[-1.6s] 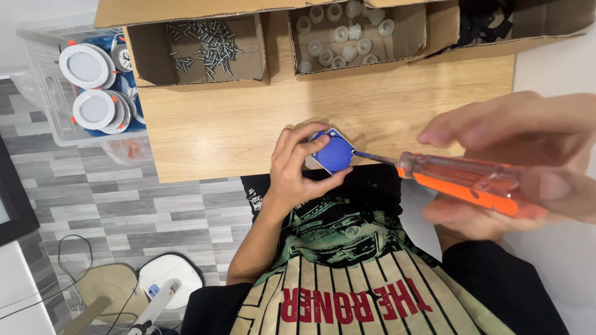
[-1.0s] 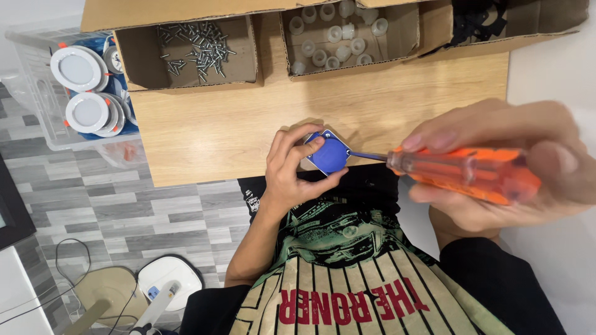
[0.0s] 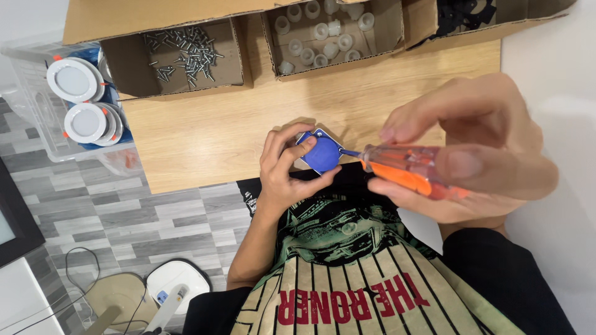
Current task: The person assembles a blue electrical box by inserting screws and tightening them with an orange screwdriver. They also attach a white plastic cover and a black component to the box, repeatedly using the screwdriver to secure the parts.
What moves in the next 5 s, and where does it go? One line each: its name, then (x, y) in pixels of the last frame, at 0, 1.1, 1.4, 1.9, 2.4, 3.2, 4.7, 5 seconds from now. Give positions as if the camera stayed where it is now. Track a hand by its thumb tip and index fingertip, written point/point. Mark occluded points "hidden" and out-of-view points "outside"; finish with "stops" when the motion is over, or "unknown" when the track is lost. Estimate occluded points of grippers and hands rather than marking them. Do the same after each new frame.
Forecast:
orange screwdriver: (400, 167) (405, 171) (396, 177) (395, 187) (387, 180) (388, 174) (393, 184) (398, 167)
small silver screw: (341, 151) (339, 149) (342, 147) (347, 147) (353, 143) (355, 143) (341, 155) (341, 160)
right hand: (417, 169)/(407, 153) (445, 167)/(375, 164) (423, 203)/(380, 162) (418, 221)/(368, 180) (384, 195)/(382, 157) (385, 210)/(378, 142) (386, 211)/(386, 183) (404, 190)/(390, 166)

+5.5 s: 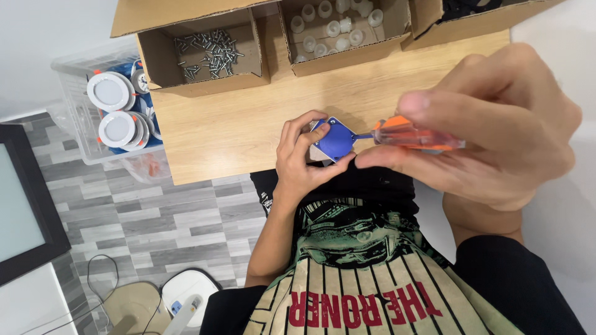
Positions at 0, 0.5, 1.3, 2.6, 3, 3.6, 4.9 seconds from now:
orange screwdriver: (405, 134) (402, 132) (398, 143) (410, 129) (352, 86) (281, 33) (422, 136)
small silver screw: (354, 137) (354, 154) (359, 172) (341, 154) (351, 140) (352, 130) (355, 138)
left hand: (356, 159)/(330, 133) (355, 159)/(327, 136) (356, 161)/(328, 140) (354, 158)/(326, 137) (357, 161)/(322, 132) (347, 145)/(326, 115) (284, 161)/(267, 145)
right hand: (359, 155)/(411, 104) (363, 157)/(412, 96) (354, 140)/(400, 111) (383, 137)/(434, 86) unknown

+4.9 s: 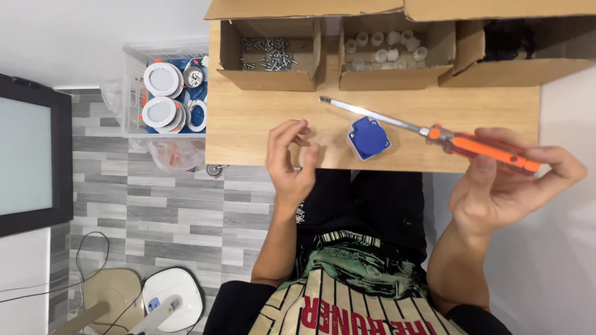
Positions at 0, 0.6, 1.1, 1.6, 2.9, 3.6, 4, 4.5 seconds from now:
orange screwdriver: (452, 140) (446, 185) (439, 179) (436, 177) (553, 176) (513, 149) (491, 129) (480, 104)
small silver screw: (386, 143) (386, 143) (386, 143) (386, 143) (372, 124) stops
small silver screw: (322, 99) (324, 152) (313, 158) (316, 163) (389, 166) (386, 150) (389, 147) (398, 142)
left hand: (319, 147)/(308, 129) (326, 156)/(325, 150) (317, 167)/(315, 161) (318, 170)/(319, 164) (356, 170)/(382, 150) (380, 161)/(370, 136) (380, 168)/(372, 136) (362, 170)/(373, 136)
right hand: (487, 155)/(534, 159) (485, 204)/(524, 203) (478, 194)/(507, 191) (475, 188)/(499, 183) outside (562, 157)/(588, 128) (521, 138)/outside (506, 112)/(557, 50)

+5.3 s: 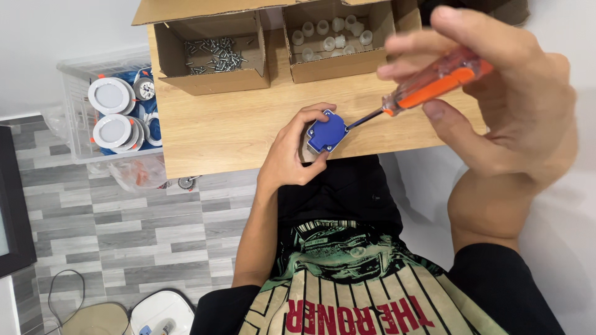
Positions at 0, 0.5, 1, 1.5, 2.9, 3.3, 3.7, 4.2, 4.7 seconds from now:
orange screwdriver: (419, 89) (403, 87) (409, 104) (403, 86) (397, 96) (395, 96) (394, 82) (399, 99) (391, 108)
right hand: (423, 103)/(445, 19) (361, 94)/(411, 44) (410, 121)/(410, 58) (365, 85)/(415, 42) (375, 109)/(396, 52) (360, 93)/(393, 50) (376, 109)/(409, 33) (341, 106)/(401, 52) (386, 127)/(397, 78)

